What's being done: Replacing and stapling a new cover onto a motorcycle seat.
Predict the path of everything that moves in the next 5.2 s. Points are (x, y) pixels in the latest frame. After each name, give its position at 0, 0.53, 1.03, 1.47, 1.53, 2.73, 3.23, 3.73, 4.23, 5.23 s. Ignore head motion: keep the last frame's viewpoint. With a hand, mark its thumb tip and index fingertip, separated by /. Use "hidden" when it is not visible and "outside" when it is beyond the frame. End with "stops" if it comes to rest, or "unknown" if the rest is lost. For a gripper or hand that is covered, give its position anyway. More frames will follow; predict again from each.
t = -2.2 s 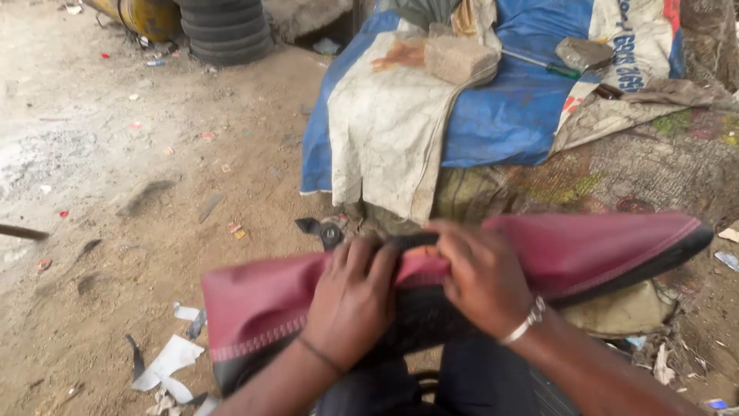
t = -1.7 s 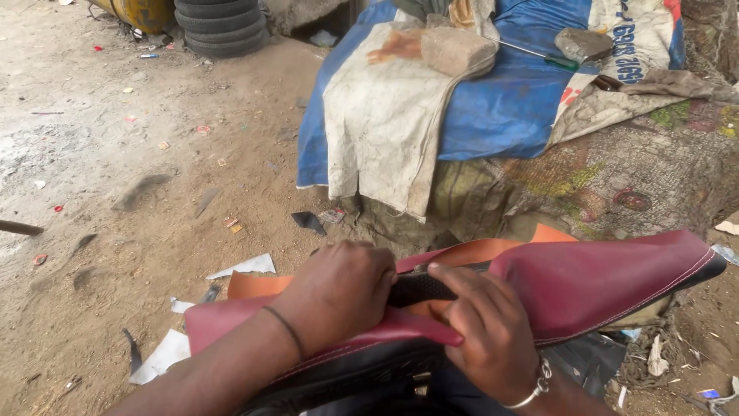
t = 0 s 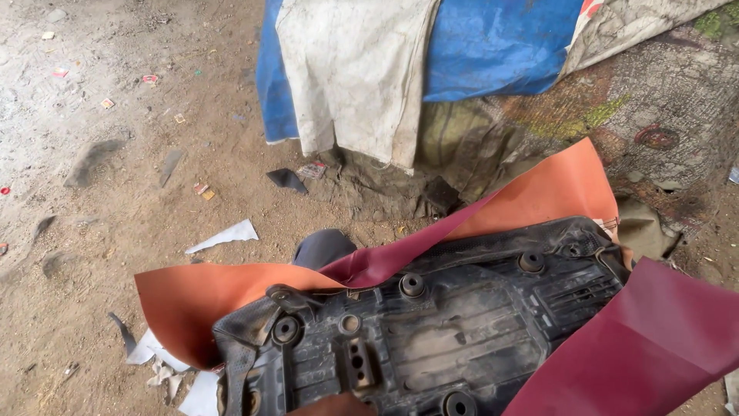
motorcycle seat with maroon and black cover: hidden (412, 330) (415, 316) (413, 306) (410, 308) (407, 291) (428, 247) (438, 217) (434, 235) (420, 228)

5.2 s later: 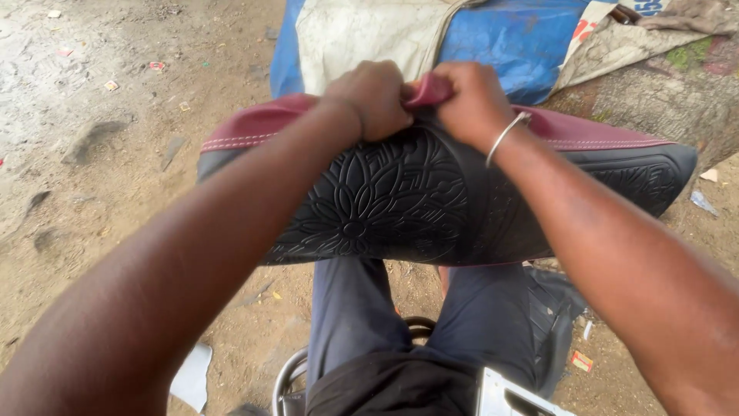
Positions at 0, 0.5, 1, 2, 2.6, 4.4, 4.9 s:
motorcycle seat with maroon and black cover: (445, 185) (453, 187) (455, 188) (455, 191) (455, 185) (423, 241) (445, 258)
silver staple gun: (517, 399) (517, 399) (517, 399) (517, 399) (517, 399) hidden (514, 366)
left hand: (408, 136)/(391, 118) (402, 110)/(398, 108) (400, 97)/(392, 100) (397, 128)/(393, 122) (404, 87)/(399, 89) (445, 347)/(430, 335) (473, 361)/(453, 373)
right hand: (429, 97)/(424, 87) (417, 125)/(406, 108) (423, 104)/(438, 99) (439, 122)/(424, 111) (441, 96)/(452, 90) unknown

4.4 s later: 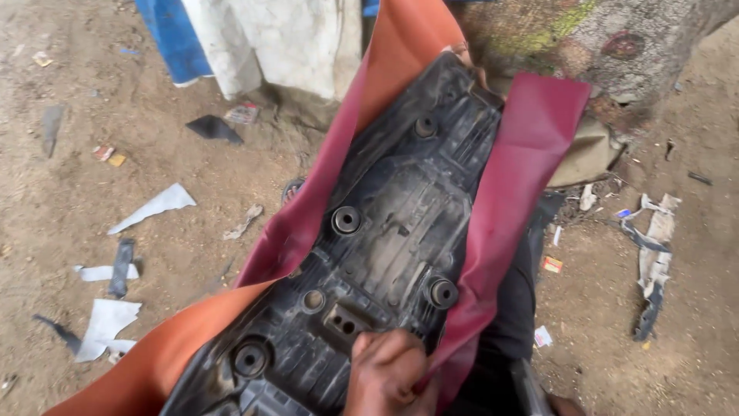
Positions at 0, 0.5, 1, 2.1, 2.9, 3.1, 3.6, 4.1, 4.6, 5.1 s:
motorcycle seat with maroon and black cover: (387, 243) (419, 243) (430, 246) (401, 249) (427, 259) (408, 246) (445, 248) (493, 251) (488, 178) (502, 192)
silver staple gun: hidden (520, 388) (497, 374) (463, 352) hidden hidden hidden hidden hidden hidden
left hand: (435, 382)/(416, 380) (468, 375)/(448, 397) (445, 387)/(449, 391) (419, 355)/(407, 310) unknown

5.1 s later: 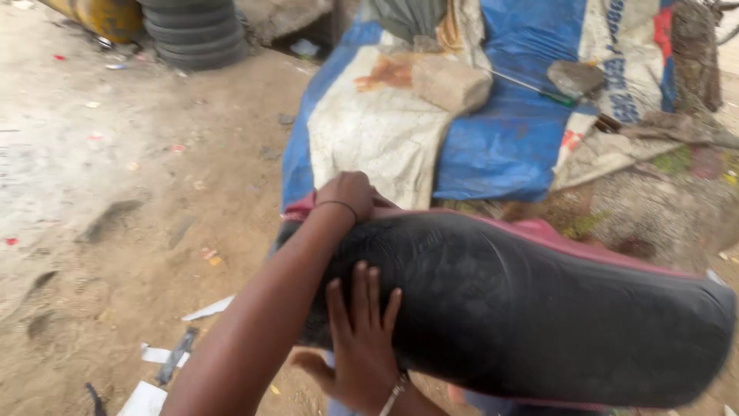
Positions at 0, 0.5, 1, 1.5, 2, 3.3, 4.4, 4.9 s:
motorcycle seat with maroon and black cover: (497, 306) (476, 313) (499, 336) (547, 349) (519, 362) (488, 358) (416, 353) (435, 371)
left hand: (372, 199)/(364, 200) (360, 228)/(345, 216) (364, 240)/(355, 238) (371, 215)/(363, 218) (358, 271)/(370, 277) outside outside unknown
right hand: (304, 351)/(357, 279) (363, 247)/(363, 232) (373, 230)/(387, 211) (385, 214)/(399, 220) (379, 279)/(396, 268) outside unknown

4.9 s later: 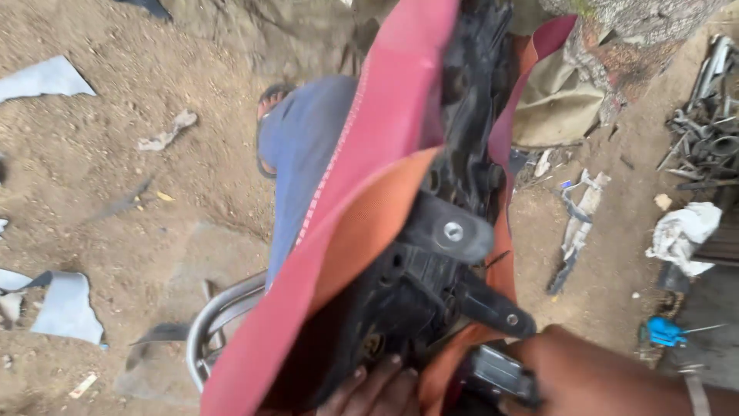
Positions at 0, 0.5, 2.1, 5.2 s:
motorcycle seat with maroon and black cover: (400, 231) (411, 236) (448, 226) hidden
silver staple gun: (500, 376) (467, 388) outside hidden
right hand: (539, 379)/(526, 354) outside/(476, 403) outside outside

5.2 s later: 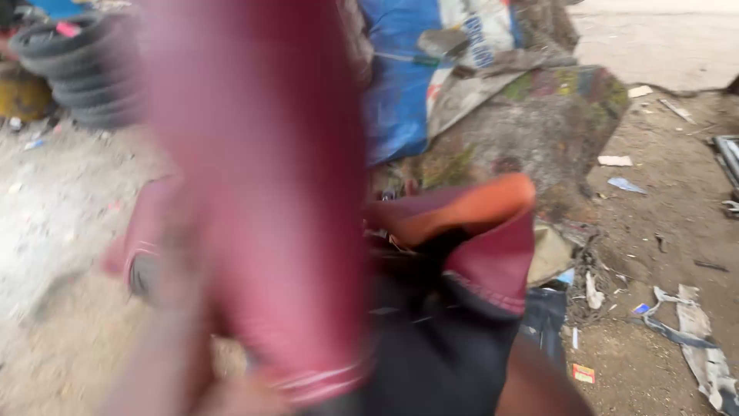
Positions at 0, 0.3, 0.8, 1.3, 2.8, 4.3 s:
motorcycle seat with maroon and black cover: (346, 266) (327, 289) (326, 295) (295, 267) (248, 280) (269, 270)
left hand: outside/(352, 305) (470, 293)/(464, 215) (390, 224)/(376, 192) (423, 230)/(432, 213) (404, 180)/(400, 185) (410, 195)/(387, 194)
right hand: (392, 251)/(376, 251) (445, 228)/(413, 212) (498, 262)/(470, 253) (428, 258)/(396, 179) (420, 197)/(424, 194) (368, 272)/(419, 230)

